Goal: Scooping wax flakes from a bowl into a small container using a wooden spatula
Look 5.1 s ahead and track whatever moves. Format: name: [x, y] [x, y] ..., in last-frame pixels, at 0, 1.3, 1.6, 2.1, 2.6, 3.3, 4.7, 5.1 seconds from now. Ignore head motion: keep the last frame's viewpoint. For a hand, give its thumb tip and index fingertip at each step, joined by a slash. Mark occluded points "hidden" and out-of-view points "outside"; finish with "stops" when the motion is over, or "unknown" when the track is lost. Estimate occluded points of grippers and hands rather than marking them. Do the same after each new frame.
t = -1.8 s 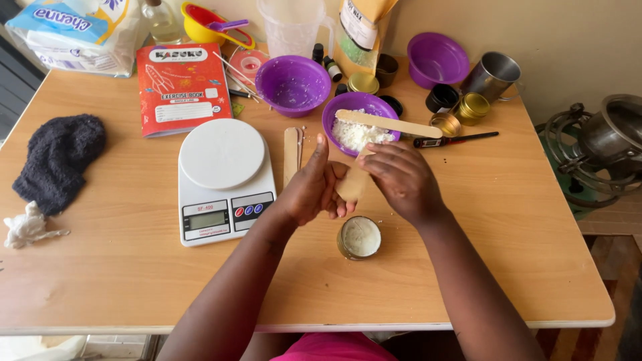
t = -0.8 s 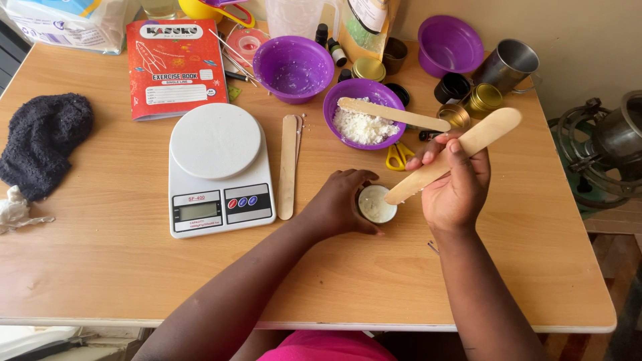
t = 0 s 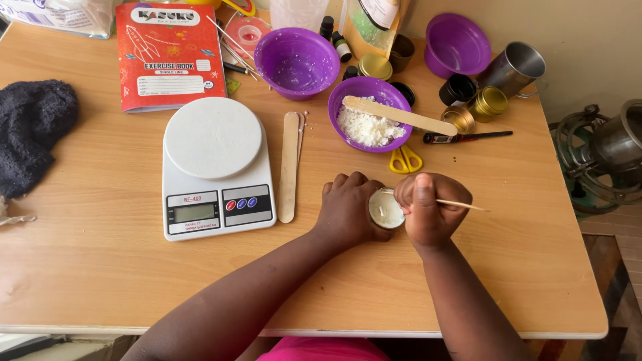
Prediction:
flat wooden spatula: [433, 200] [419, 203] [412, 187] [428, 163] [431, 158] [433, 167] [434, 180] [444, 202]
right hand: [418, 173]/[409, 210] [405, 174]/[397, 212] [401, 157]/[393, 193] [416, 137]/[410, 173] [421, 131]/[414, 165] [436, 139]/[423, 169] [459, 153]/[430, 154] [487, 200]/[440, 187]

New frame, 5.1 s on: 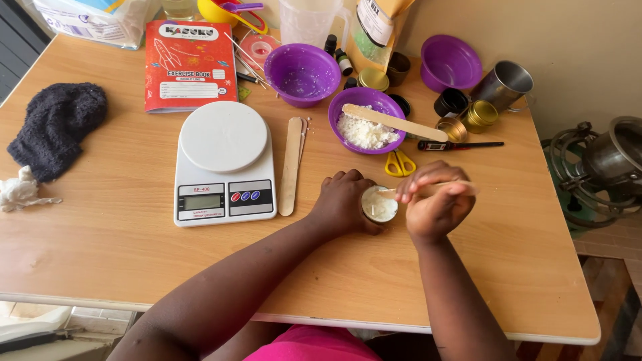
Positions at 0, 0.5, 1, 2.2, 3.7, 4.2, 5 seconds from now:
flat wooden spatula: [426, 191] [414, 204] [427, 174] [433, 197] [433, 181] [427, 175] [442, 176]
right hand: [462, 186]/[424, 179] [420, 185]/[403, 212] [444, 140]/[429, 175] [453, 173]/[431, 203] [456, 146]/[431, 178] [450, 143]/[427, 175] [468, 143]/[447, 176]

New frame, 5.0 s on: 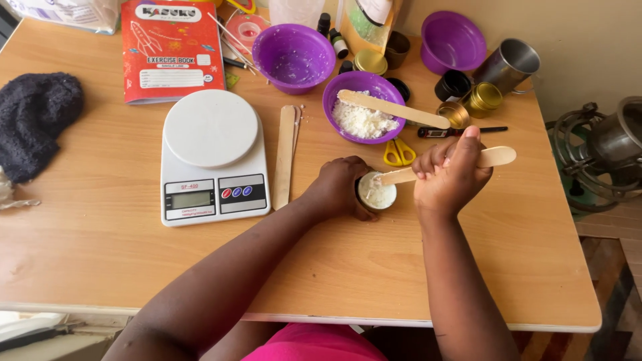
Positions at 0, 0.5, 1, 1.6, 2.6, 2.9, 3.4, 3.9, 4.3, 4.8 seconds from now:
flat wooden spatula: [444, 167] [433, 168] [409, 176] [439, 180] [409, 167] [426, 177] [432, 160] [421, 152] [420, 162] [433, 171]
left hand: [368, 219]/[372, 178] [369, 219]/[374, 178] [367, 222]/[373, 181] [371, 222]/[371, 172] [366, 227]/[376, 183] [367, 224]/[378, 182] [370, 226]/[382, 180] [375, 230]/[389, 180] [367, 229]/[386, 173] [372, 225]/[374, 182]
right hand: [473, 131]/[450, 167] [455, 133]/[432, 170] [402, 153]/[402, 187] [461, 148]/[433, 180] [404, 142]/[402, 176] [434, 145]/[415, 178] [445, 132]/[423, 162] [432, 116]/[419, 153] [430, 132]/[421, 169] [447, 137]/[427, 170]

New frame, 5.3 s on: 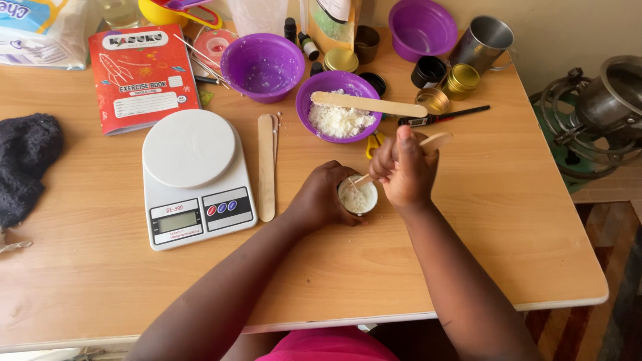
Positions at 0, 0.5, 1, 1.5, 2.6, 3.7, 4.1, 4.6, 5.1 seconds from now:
flat wooden spatula: [401, 159] [439, 178] [404, 169] [409, 156] [383, 147] [394, 148] [388, 150] [402, 175] [407, 172]
left hand: [358, 224]/[359, 180] [361, 222]/[356, 178] [365, 222]/[356, 178] [367, 222]/[355, 176] [362, 220]/[356, 178] [365, 223]/[356, 179] [365, 220]/[354, 178] [371, 216]/[349, 177] [372, 213]/[346, 177]
right hand: [406, 130]/[403, 167] [483, 151]/[452, 187] [408, 133]/[401, 172] [419, 110]/[410, 152] [377, 100]/[379, 142] [395, 101]/[396, 140] [392, 101]/[391, 141] [416, 135]/[397, 173] [428, 130]/[407, 169]

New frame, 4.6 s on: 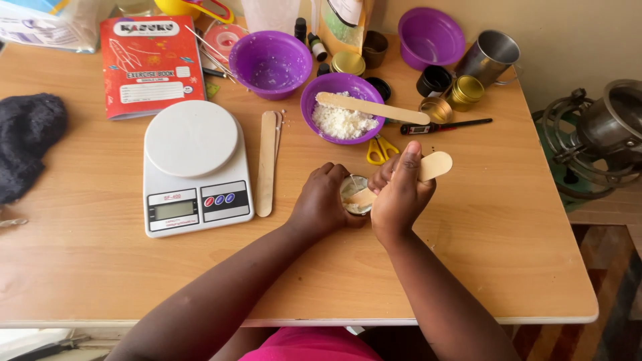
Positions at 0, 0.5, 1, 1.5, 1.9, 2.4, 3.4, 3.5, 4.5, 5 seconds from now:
flat wooden spatula: [399, 180] [404, 178] [398, 178] [373, 162] [401, 175] [411, 177] [411, 178] [413, 182] stops
left hand: [366, 220]/[347, 180] [368, 217]/[345, 180] [347, 223]/[354, 180] [353, 227]/[349, 193] [363, 221]/[346, 186] [370, 220]/[340, 189] [357, 228]/[350, 167] [356, 223]/[353, 174] [351, 223]/[360, 182] [351, 221]/[359, 183]
right hand: [416, 142]/[395, 178] [429, 137]/[405, 175] [400, 153]/[398, 188] [365, 120]/[368, 159] [424, 138]/[402, 170] [439, 138]/[413, 164] [413, 148]/[411, 183] [414, 153]/[410, 188] [402, 168]/[404, 201] [406, 163]/[408, 193]

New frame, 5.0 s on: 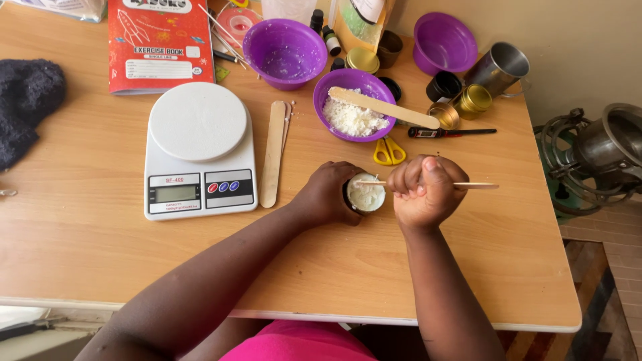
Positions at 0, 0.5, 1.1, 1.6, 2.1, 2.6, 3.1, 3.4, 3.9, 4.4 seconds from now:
flat wooden spatula: [426, 185] [412, 179] [410, 185] [424, 181] [428, 175] [420, 165] [392, 192] [431, 177] [426, 168] [408, 165]
left hand: [358, 218]/[368, 180] [356, 217]/[367, 181] [351, 221]/[370, 181] [352, 217]/[369, 173] [361, 221]/[371, 180] [362, 222]/[371, 182] [350, 223]/[357, 192] [356, 227]/[369, 182] [355, 227]/[368, 185] [352, 228]/[360, 193]
right hand: [425, 163]/[423, 193] [401, 162]/[406, 188] [389, 184]/[404, 202] [437, 146]/[417, 185] [449, 140]/[425, 177] [412, 147]/[418, 173] [362, 181]/[375, 198] [433, 144]/[428, 178] [432, 137]/[427, 169] [386, 159]/[402, 176]

